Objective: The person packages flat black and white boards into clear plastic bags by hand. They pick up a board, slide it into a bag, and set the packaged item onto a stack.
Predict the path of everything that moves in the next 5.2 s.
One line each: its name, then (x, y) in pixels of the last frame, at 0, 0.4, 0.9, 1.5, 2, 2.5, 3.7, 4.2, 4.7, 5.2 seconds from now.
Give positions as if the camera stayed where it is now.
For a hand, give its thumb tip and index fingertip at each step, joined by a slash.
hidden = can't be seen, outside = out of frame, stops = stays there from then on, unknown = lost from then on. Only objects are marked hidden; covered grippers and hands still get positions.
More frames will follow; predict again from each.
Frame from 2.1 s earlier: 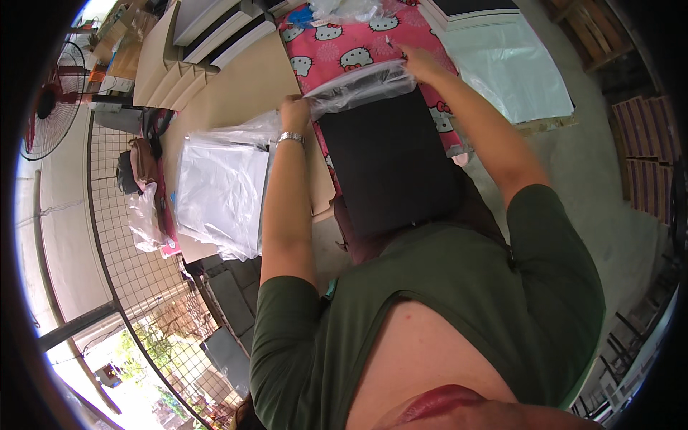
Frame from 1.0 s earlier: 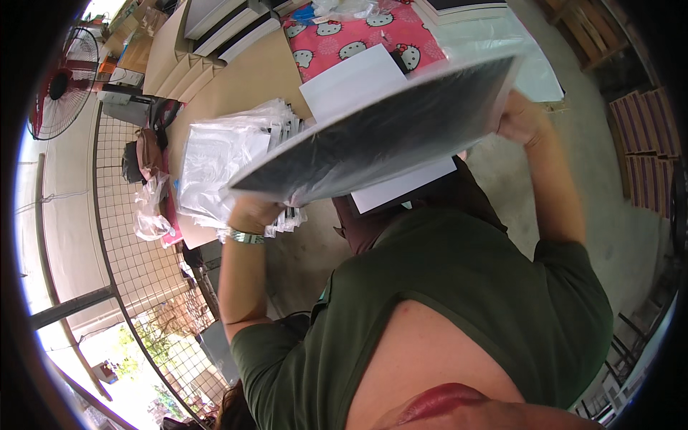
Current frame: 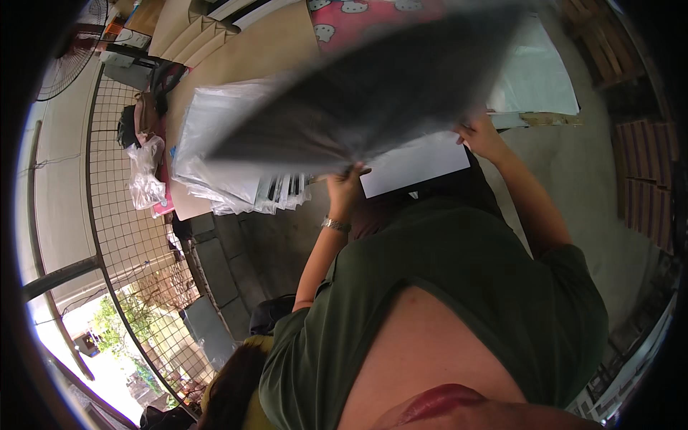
black and white board: (382, 97) (206, 123) (228, 145) stops
clear plastic bag: (382, 95) (204, 123) (225, 144) stops
black and white board: (414, 161) (414, 161) (414, 161) (414, 161) (414, 161) (414, 161) (414, 161) (414, 161) (414, 161) (397, 119)
clear plastic bag: hidden hidden (524, 68) (525, 70) (525, 70) (459, 188) (405, 179) (420, 137) (406, 131) (380, 87)
left hand: (358, 163)/(358, 159) (234, 173)/(240, 173) (239, 189)/(231, 199) (314, 147)/(308, 139) (372, 146)/(372, 141) (435, 156)/(433, 140) (335, 150)/(350, 152) (349, 187)/(354, 173) (324, 143)/(335, 136) (317, 77)/(319, 74)
right hand: (451, 125)/(447, 118) (377, 79)/(373, 68) (502, 119)/(502, 108) (501, 103)/(507, 97) (506, 96)/(512, 87) (431, 144)/(433, 135) (441, 161)/(426, 157) (465, 68)/(448, 71) (450, 76)/(436, 72) (414, 40)/(412, 32)

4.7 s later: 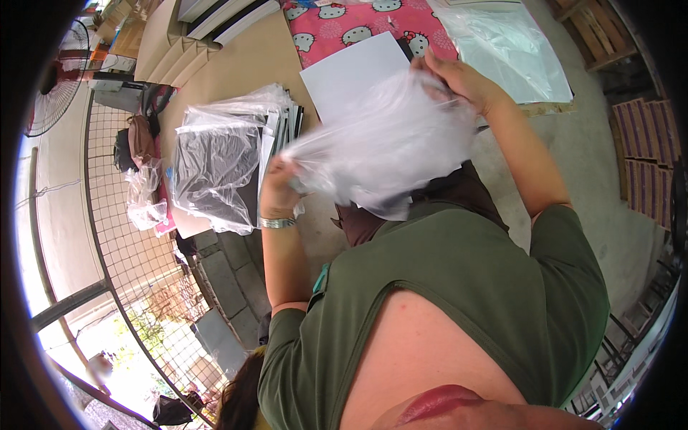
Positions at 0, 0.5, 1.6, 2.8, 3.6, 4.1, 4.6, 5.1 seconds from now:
black and white board: (365, 91) (380, 122) (422, 236) (203, 169) (217, 181) stops
clear plastic bag: (382, 145) (358, 94) (422, 243) (197, 169) (214, 182) stops
clear plastic bag: hidden (240, 107) hidden (309, 231) (336, 199) (343, 181) (354, 195) (346, 198)
left hand: (304, 163)/(316, 154) (295, 91)/(298, 87) (328, 200)/(327, 205) (226, 215)/(233, 217) (304, 184)/(286, 158) (329, 166)/(314, 149) (335, 173)/(315, 141) (298, 151)/(304, 149)
right hand: (423, 79)/(409, 76) (388, 41)/(385, 32) (467, 151)/(457, 141) (248, 119)/(249, 115) (327, 149)/(309, 136) (341, 125)/(347, 130) (350, 145)/(347, 141) (356, 179)/(352, 183)

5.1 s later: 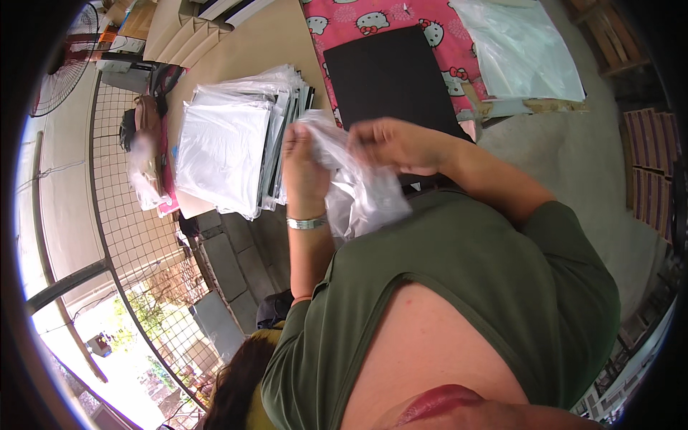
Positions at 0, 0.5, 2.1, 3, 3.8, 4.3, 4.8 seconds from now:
black and white board: (392, 99) (392, 99) (392, 115) (366, 68) (399, 166) (423, 221) (250, 67)
clear plastic bag: (355, 181) (346, 178) (374, 69) (339, 33) (399, 166) (422, 224) (246, 67)
left hand: (309, 127)/(315, 125) (254, 140)/(273, 121) (311, 82)/(309, 72) (211, 31)/(227, 22) (317, 154)/(325, 159) (353, 188)/(352, 168) (300, 142)/(296, 136)
right hand: (368, 157)/(363, 162) (390, 161)/(388, 170) (423, 34)/(414, 26) outside (459, 109)/(451, 101) (474, 144)/(461, 132) (381, 77)/(381, 67)

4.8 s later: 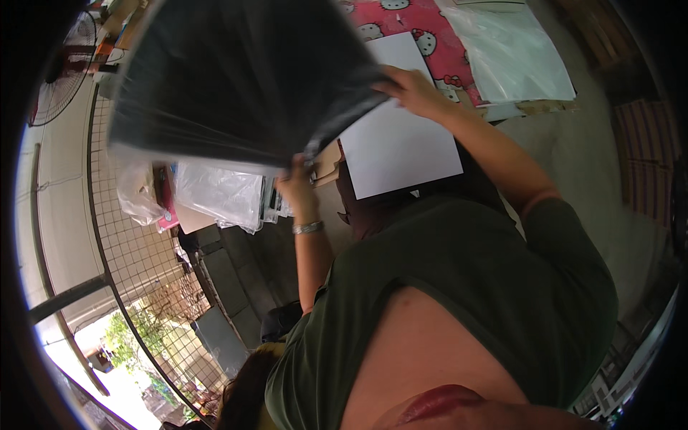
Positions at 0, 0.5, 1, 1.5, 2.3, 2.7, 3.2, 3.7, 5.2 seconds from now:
black and white board: (247, 81) (217, 162) (219, 168) stops
clear plastic bag: (244, 81) (214, 162) (216, 167) stops
black and white board: (396, 129) (396, 129) (396, 129) (396, 129) (396, 129) (396, 129) (396, 129) (396, 129) (370, 80)
clear plastic bag: hidden (508, 51) (504, 50) (508, 47) (416, 160) (399, 148) (361, 179) (442, 138) (348, 48)
left hand: (298, 156)/(294, 150) (235, 199)/(240, 204) (244, 198)/(221, 205) (284, 167)/(271, 163) (384, 139)/(380, 129) (364, 129)/(351, 134) (288, 152)/(307, 145) (361, 207)/(367, 187) (197, 93)/(214, 76)
right hand: (377, 88)/(376, 78) (329, 75)/(324, 66) (488, 85)/(486, 84) (496, 52)/(500, 50) (397, 126)/(397, 124) (395, 105)/(398, 104) (389, 173)/(385, 178) (467, 48)/(452, 58) outside

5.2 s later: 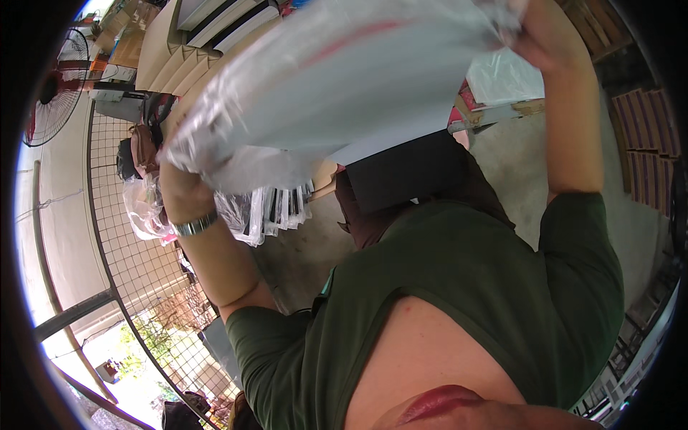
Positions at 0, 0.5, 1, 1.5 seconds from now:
black and white board: (360, 97) (372, 111) (366, 102) (210, 168)
clear plastic bag: (333, 70) (371, 105) (364, 95) (209, 164)
clear plastic bag: (258, 172) (276, 205) (317, 225) (317, 225)
left hand: (190, 118)/(205, 99) (323, 155)/(331, 159) (343, 163)/(340, 159) (220, 231)/(228, 228)
right hand: outside (460, 110)/(450, 100) (427, 116)/(426, 98) (248, 152)/(241, 137)

